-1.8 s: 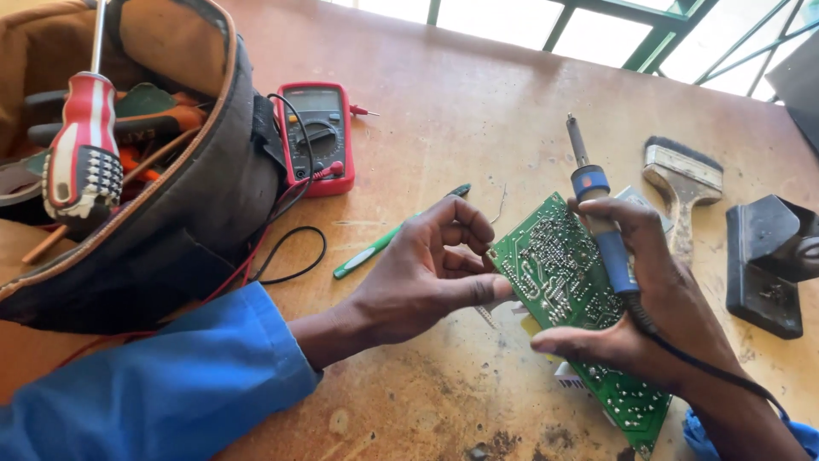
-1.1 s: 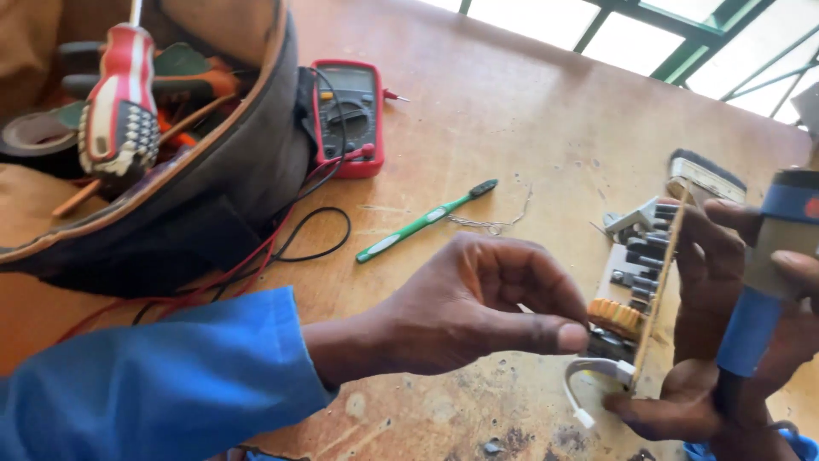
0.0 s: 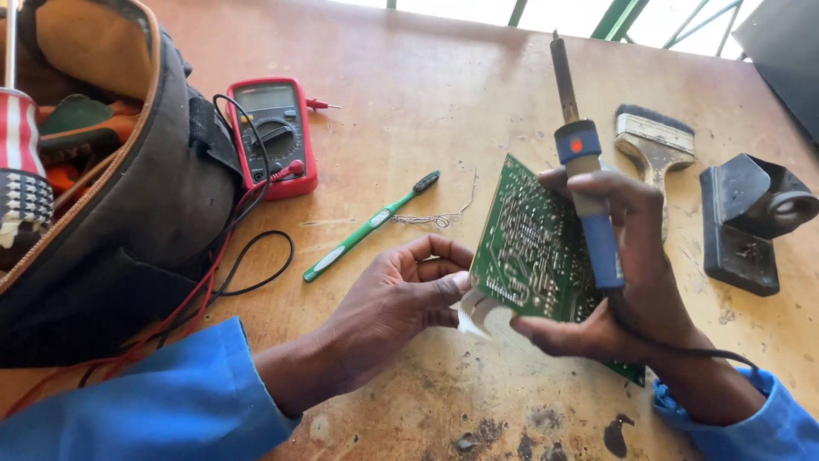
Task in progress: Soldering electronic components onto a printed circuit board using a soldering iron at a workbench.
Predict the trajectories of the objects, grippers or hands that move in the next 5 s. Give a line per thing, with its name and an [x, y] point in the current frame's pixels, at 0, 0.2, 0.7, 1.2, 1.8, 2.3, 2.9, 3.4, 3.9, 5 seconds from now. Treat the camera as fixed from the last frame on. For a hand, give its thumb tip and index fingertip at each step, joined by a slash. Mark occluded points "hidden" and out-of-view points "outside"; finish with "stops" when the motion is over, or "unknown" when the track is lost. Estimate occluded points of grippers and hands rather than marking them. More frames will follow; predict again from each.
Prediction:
green printed circuit board: [557, 262] [565, 261] [551, 277] [564, 277] [591, 261] [561, 273] [578, 271] [559, 278] [554, 280] [556, 294]
blue soldering iron: [584, 173] [592, 167] [566, 183] [582, 183] [628, 159] [579, 185] [595, 177] [570, 197] [555, 205] [631, 222]
small black cylindrical capacitor: hidden hidden hidden hidden [473, 263] [451, 261] stops
left hand: [473, 286]/[472, 267] [488, 306]/[477, 254] [494, 302]/[459, 250] [499, 310]/[453, 264] [476, 276]/[486, 261] [458, 270]/[461, 259] [483, 279]/[476, 264] [488, 305]/[496, 320] [485, 320]/[510, 311] [491, 327]/[521, 312]
right hand: [521, 329]/[580, 189] [527, 302]/[582, 169] [510, 315]/[554, 183] [521, 313]/[572, 181] [558, 270]/[618, 162] [520, 314]/[564, 191] [552, 328]/[592, 184] [532, 354]/[570, 207] [533, 349]/[561, 208] [668, 181]/[624, 204]

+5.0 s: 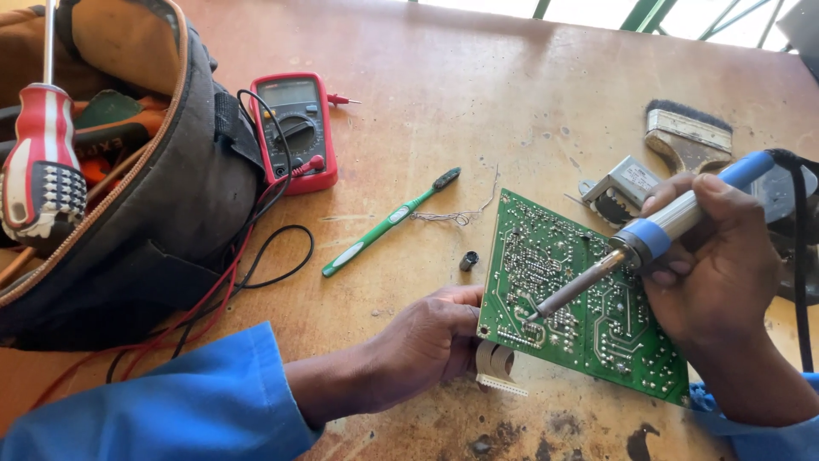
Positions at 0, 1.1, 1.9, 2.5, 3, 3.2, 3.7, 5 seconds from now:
green printed circuit board: [582, 297] [585, 301] [587, 304] [577, 314] stops
blue soldering iron: [665, 224] [670, 228] [670, 226] [693, 198] [611, 205] [601, 220] [612, 221] [710, 161]
small black cylindrical capacitor: [468, 261] [468, 261] [468, 261] hidden hidden hidden hidden [460, 237]
dark cylindrical capacitor: hidden hidden hidden [444, 263] [494, 253] [515, 271] [539, 290] [602, 228]
left hand: [513, 328]/[544, 313] [492, 345]/[522, 346] [462, 334]/[447, 348] [441, 248]/[414, 281] [495, 243]/[494, 268] [512, 264]/[506, 288] [515, 260]/[509, 290] [460, 249]/[484, 213]
right hand: [709, 181]/[659, 205] [685, 210]/[661, 215] [697, 204]/[658, 209] [729, 175]/[679, 185] [587, 283]/[616, 226] [560, 311]/[604, 246] [568, 316]/[626, 247] [626, 247]/[721, 174]

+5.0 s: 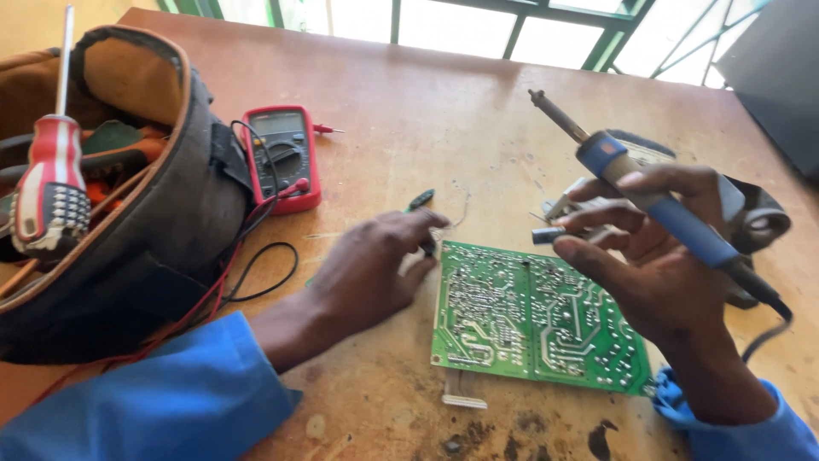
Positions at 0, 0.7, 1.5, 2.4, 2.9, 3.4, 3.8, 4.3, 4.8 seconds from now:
green printed circuit board: [537, 316] [537, 316] [537, 316] [532, 305] [564, 243] [553, 219] [548, 222] [540, 231] [547, 242]
blue soldering iron: [623, 175] outside outside [534, 231] [656, 177] [649, 157] [652, 157] [653, 165] [646, 174]
dark cylindrical capacitor: [548, 236] [638, 257] [720, 277] [720, 277] hidden hidden hidden hidden hidden
left hand: [429, 259]/[449, 226] [705, 260]/[731, 259] [529, 206]/[536, 190] [467, 364]/[467, 208] [448, 240]/[447, 272] [442, 223]/[433, 284] [440, 216]/[437, 270] [472, 270]/[451, 267] [460, 272]/[447, 272]
right hand: [565, 251]/[631, 186] [770, 266]/outside outside [527, 382]/[518, 257] [578, 233]/[637, 204] [568, 249]/[626, 172] [573, 227]/[634, 174] [568, 219]/[631, 181] [573, 208]/[628, 184]

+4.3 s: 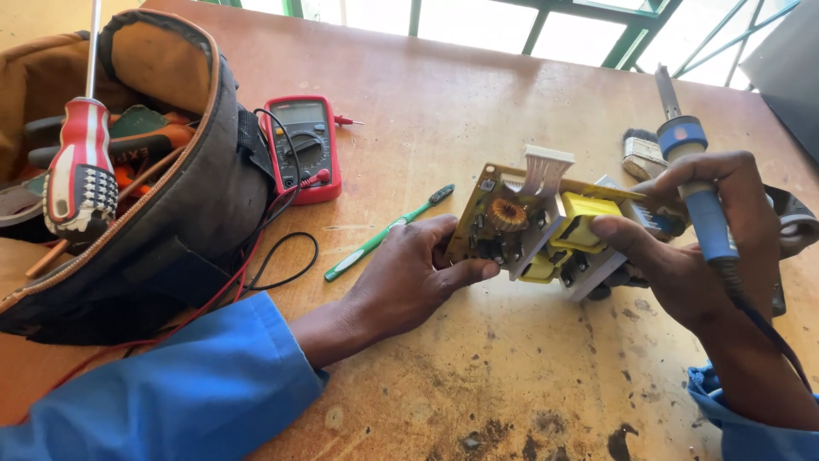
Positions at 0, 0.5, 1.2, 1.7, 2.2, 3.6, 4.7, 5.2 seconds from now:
green printed circuit board: [563, 230] [570, 242] [573, 230] [563, 273] [540, 286] [547, 295] [550, 301] [550, 303]
blue soldering iron: [691, 166] [681, 175] [719, 169] [652, 228] [569, 253] [634, 236] [639, 239] [636, 245]
left hand: [497, 268]/[475, 264] [485, 270]/[471, 270] [495, 263]/[478, 255] [482, 267]/[470, 237] [480, 273]/[471, 194] [492, 282]/[487, 211] [495, 296]/[493, 228] [497, 300]/[491, 236]
right hand: [599, 219]/[666, 182] [603, 208]/[661, 186] [602, 243]/[692, 187] [593, 345]/[627, 260] [548, 368]/[555, 296] [634, 227]/[615, 227] [645, 231]/[616, 231] [642, 237]/[616, 237]

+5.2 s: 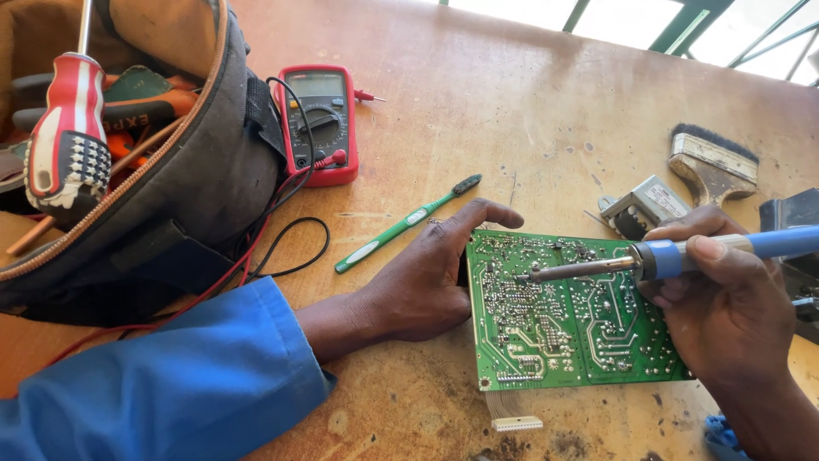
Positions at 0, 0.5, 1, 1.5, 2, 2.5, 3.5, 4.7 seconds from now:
green printed circuit board: [578, 310] [576, 304] [575, 302] [576, 313] [576, 316] [576, 316] [576, 316] [561, 304]
blue soldering iron: [688, 256] [689, 253] [687, 251] [693, 247] [722, 239] outside outside [589, 252]
tiny black capacitor: hidden hidden hidden hidden [452, 247] [674, 293] hidden hidden
left hand: [523, 306]/[522, 233] [515, 287]/[518, 210] [517, 286]/[511, 206] [509, 300]/[513, 220] [447, 253]/[472, 215] [661, 295]/[659, 298] [790, 230]/[784, 229] [484, 228]/[485, 206]
right hand: [698, 248]/[664, 245] [694, 244]/[664, 240] [691, 241]/[662, 238] [706, 233]/[670, 234] [740, 226]/[702, 223] outside outside [559, 386]/[560, 270]

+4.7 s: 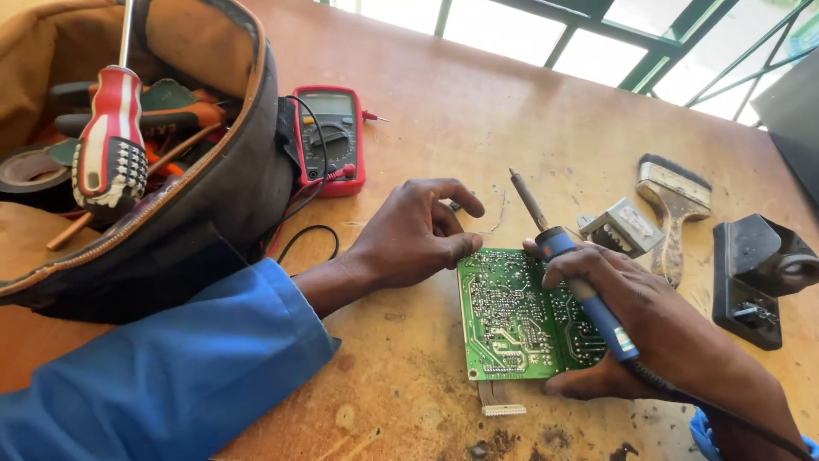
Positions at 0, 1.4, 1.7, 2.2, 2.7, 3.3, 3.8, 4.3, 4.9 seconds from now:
green printed circuit board: [544, 314] [629, 220] [624, 226] [574, 266] [526, 282] [534, 302] [535, 302] [539, 318] [544, 323]
blue soldering iron: [569, 266] [750, 212] [746, 210] [681, 264] [595, 307] [670, 275] [727, 255] [700, 273] [692, 278]
left hand: [478, 243]/[478, 223] [525, 243]/[511, 231] [530, 250]/[547, 231] [503, 241]/[506, 251] [489, 243]/[499, 248] [516, 273]/[514, 254] [514, 278]/[506, 255] [518, 275]/[502, 271] [519, 274]/[502, 278]
right hand: [543, 386]/[545, 282] [710, 219]/[748, 226] [709, 222]/[746, 229] [598, 285]/[654, 265] [500, 359]/[563, 325] [720, 306]/[669, 235] [763, 235]/[695, 236] [710, 255]/[667, 260] [701, 261]/[667, 273]

